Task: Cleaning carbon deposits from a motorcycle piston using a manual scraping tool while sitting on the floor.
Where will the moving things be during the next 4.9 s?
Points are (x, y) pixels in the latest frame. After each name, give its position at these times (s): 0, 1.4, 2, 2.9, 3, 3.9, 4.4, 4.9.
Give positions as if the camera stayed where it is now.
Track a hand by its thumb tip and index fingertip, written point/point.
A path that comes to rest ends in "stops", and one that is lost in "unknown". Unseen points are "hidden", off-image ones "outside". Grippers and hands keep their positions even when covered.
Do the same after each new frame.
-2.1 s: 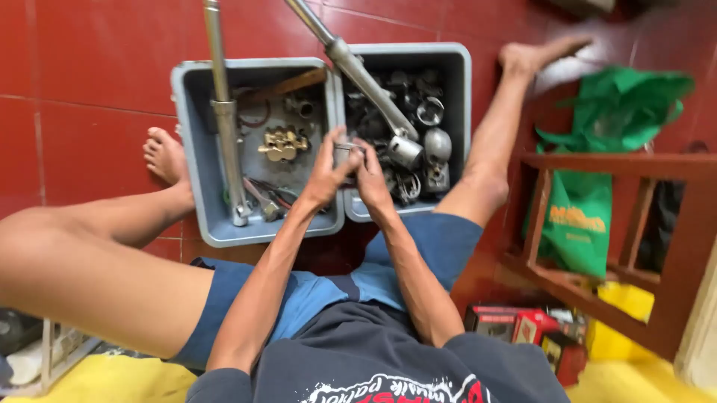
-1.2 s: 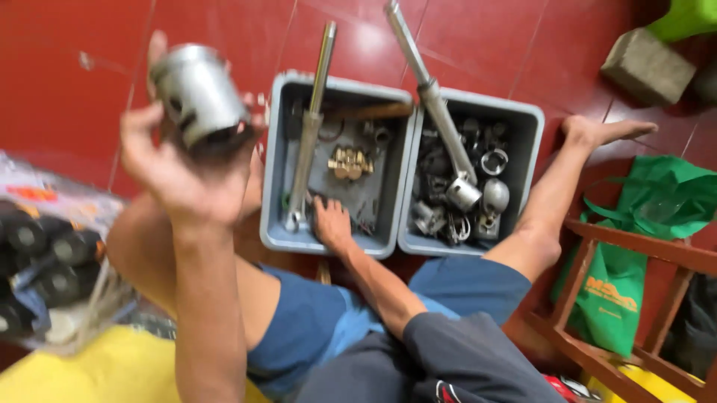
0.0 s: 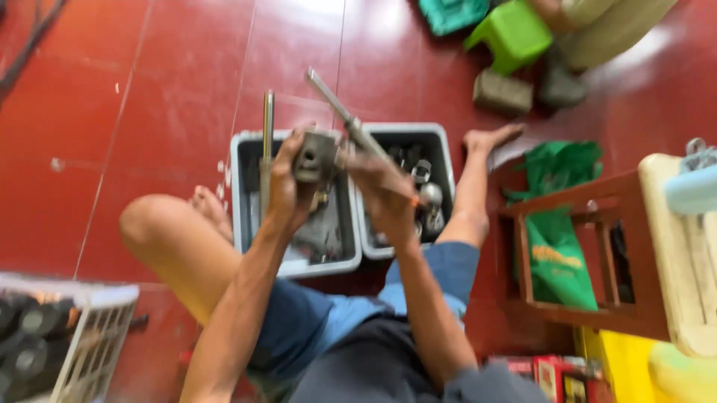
silver motorcycle piston: (315, 158) (328, 174) (347, 186) (332, 182) (332, 180) (327, 176) (358, 171) (361, 185)
brush with orange-tipped handle: (383, 181) (411, 194) (413, 197) (347, 245) (403, 214) (357, 200) (389, 181) (393, 177)
left hand: (296, 135)/(308, 124) (310, 147)/(346, 160) (367, 197)/(350, 163) (360, 183)/(330, 146) (365, 182)/(321, 135) (358, 181)/(334, 148) (361, 186)/(342, 141) (356, 178)/(354, 147)
right hand: (372, 187)/(349, 171) (388, 177)/(388, 178) (378, 181)/(385, 183) (327, 236)/(323, 239) (379, 192)/(380, 202) (351, 182)/(348, 190) (385, 166)/(380, 161) (394, 165)/(390, 162)

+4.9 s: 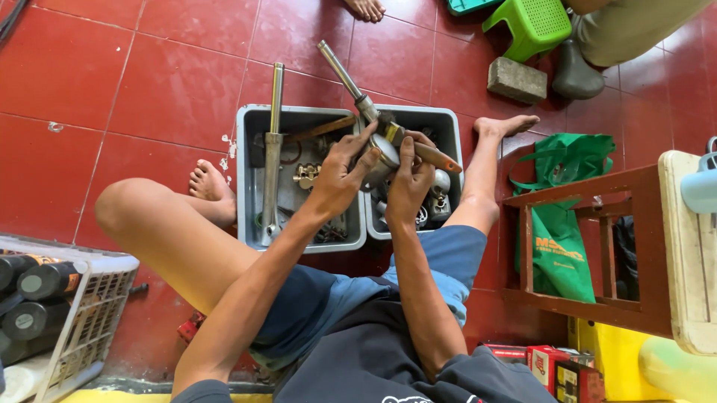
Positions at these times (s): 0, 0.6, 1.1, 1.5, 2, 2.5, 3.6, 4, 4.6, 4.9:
silver motorcycle piston: (378, 158) (356, 146) (348, 138) (333, 141) (339, 125) (318, 130) (314, 136) (296, 134) (333, 125) (338, 146)
brush with orange-tipped handle: (418, 148) (404, 164) (407, 134) (381, 169) (402, 153) (393, 158) (409, 141) (376, 160) (392, 153) (385, 178)
left hand: (374, 149)/(372, 117) (345, 123)/(349, 113) (333, 118)/(355, 113) (303, 104)/(327, 104) (337, 103)/(329, 87) (306, 103)/(305, 89) (280, 99)/(361, 98) (268, 109)/(340, 93) (305, 102)/(340, 109) (320, 112)/(338, 116)
right hand: (412, 139)/(408, 136) (383, 158)/(387, 156) (393, 123)/(390, 122) (346, 163)/(348, 166) (394, 135)/(389, 138) (361, 154)/(371, 177) (405, 132)/(403, 134) (369, 150)/(366, 156) (391, 146)/(380, 132) (360, 168)/(354, 166)

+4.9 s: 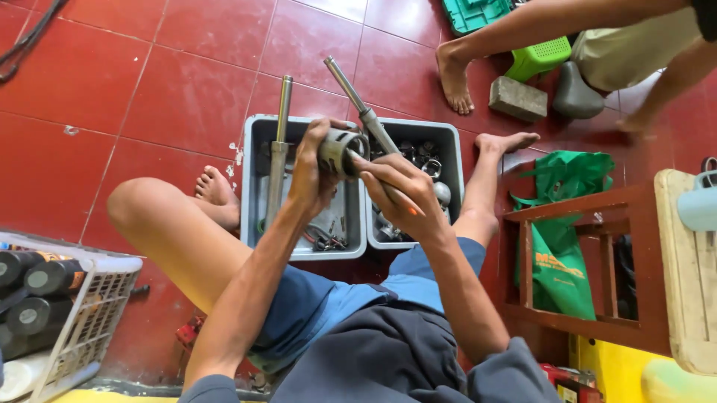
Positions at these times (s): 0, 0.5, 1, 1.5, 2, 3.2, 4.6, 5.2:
silver motorcycle piston: (341, 152) (348, 154) (349, 151) (341, 155) (345, 165) (310, 131) (295, 117) (287, 116)
brush with orange-tipped handle: (384, 182) (388, 184) (375, 179) (379, 179) (381, 182) (391, 146) (335, 179) (334, 159)
left hand: (324, 120)/(341, 124) (338, 120)/(347, 133) (342, 123)/(349, 130) (340, 125)/(346, 138) (349, 137)/(349, 149) (285, 95)/(302, 104) (249, 98)/(288, 80) (274, 96)/(274, 88)
right hand: (360, 173)/(354, 170) (393, 184)/(377, 176) (373, 170)/(372, 181) (386, 171)/(385, 181) (389, 175)/(392, 190) (397, 161)/(395, 154) (332, 177)/(320, 149) (331, 157)/(322, 127)

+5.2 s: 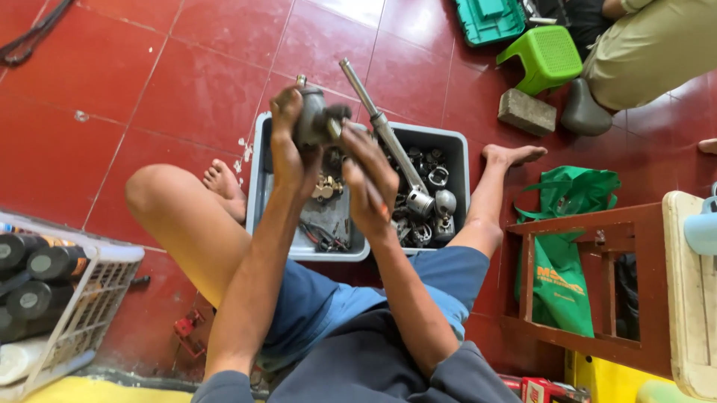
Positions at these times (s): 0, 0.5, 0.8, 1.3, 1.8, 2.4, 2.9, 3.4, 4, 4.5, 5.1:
silver motorcycle piston: (307, 116) (316, 119) (311, 113) (308, 110) (303, 109) (290, 111) (286, 103) (287, 106) (352, 140) (375, 170) (372, 160)
brush with orange-tipped handle: (354, 162) (363, 177) (361, 162) (364, 160) (359, 176) (350, 171) (364, 155) (365, 166) (439, 148) (409, 184) (445, 175)
left hand: (296, 95)/(296, 87) (306, 99)/(318, 93) (290, 93)/(312, 89) (302, 93)/(320, 84) (285, 87)/(301, 87) (290, 94)/(303, 88) (270, 92)/(288, 81) (281, 90)/(300, 83) (384, 156)/(360, 113) (390, 178)/(388, 153) (368, 142)/(373, 129)
right hand: (352, 160)/(345, 130) (358, 184)/(353, 153) (361, 167)/(350, 134) (358, 159)/(351, 132) (358, 177)/(349, 150) (342, 170)/(334, 146) (363, 155)/(350, 135) (368, 166)/(357, 141) (429, 142)/(440, 136) (383, 167)/(393, 168) (413, 159)/(418, 165)

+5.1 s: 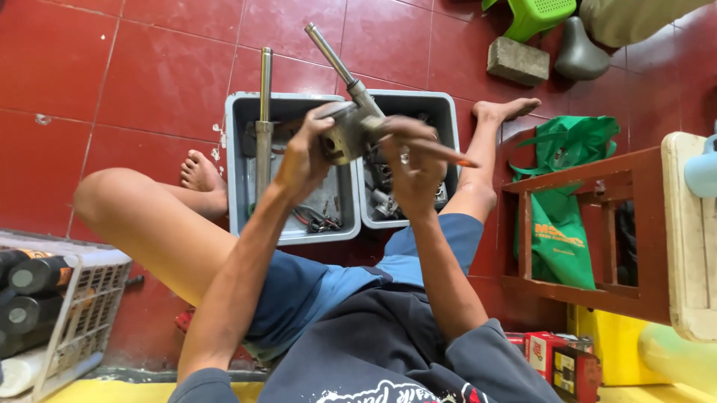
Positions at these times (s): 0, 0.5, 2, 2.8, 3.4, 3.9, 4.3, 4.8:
silver motorcycle piston: (342, 134) (332, 128) hidden (321, 188) (318, 151) (322, 157) (323, 163) (331, 169)
brush with orange-tipped handle: (417, 144) (411, 139) (402, 155) (371, 169) (377, 152) (386, 133) (384, 133) (336, 118)
left hand: (333, 116)/(339, 100) (315, 105)/(339, 108) (310, 165)/(306, 148) (331, 196)/(311, 193) (307, 146)/(300, 130) (304, 153)/(325, 153) (303, 155)/(338, 155) (347, 169)/(329, 155)
right hand: (381, 131)/(387, 136) (382, 131)/(384, 129) (387, 152)/(390, 152) (351, 170)/(355, 170) (358, 147)/(357, 147) (370, 133)/(368, 135) (367, 132)/(366, 134) (332, 137)/(331, 133)

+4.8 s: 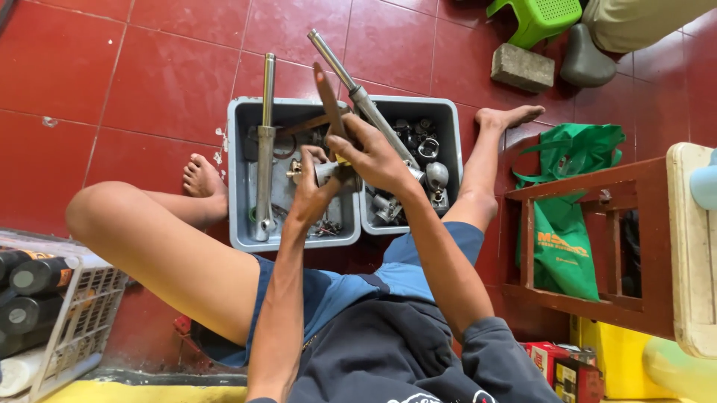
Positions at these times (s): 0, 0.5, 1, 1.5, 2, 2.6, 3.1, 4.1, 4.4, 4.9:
silver motorcycle piston: (328, 172) (328, 164) (304, 149) (308, 144) (324, 151) (323, 161) (317, 159) (317, 152) (316, 158) (313, 150)
brush with orange-tipped handle: (334, 121) (379, 140) (357, 153) (371, 161) (396, 144) (357, 158) (376, 162) (414, 172) (399, 187) (347, 188)
left hand: (345, 172)/(327, 159) (340, 182)/(313, 153) (296, 153)/(285, 151) (299, 145)/(293, 141) (300, 148)/(306, 139) (316, 157)/(315, 141) (309, 153)/(310, 132) (292, 151)/(297, 121) (291, 161)/(298, 131) (287, 136)/(286, 124)
right hand: (329, 140)/(328, 137) (358, 149)/(361, 145) (346, 156)/(343, 149) (341, 159)/(353, 159) (369, 145)/(376, 142) (335, 161)/(341, 161) (340, 165)/(350, 164) (431, 159)/(396, 159) (397, 184)/(395, 177) (342, 185)/(329, 177)

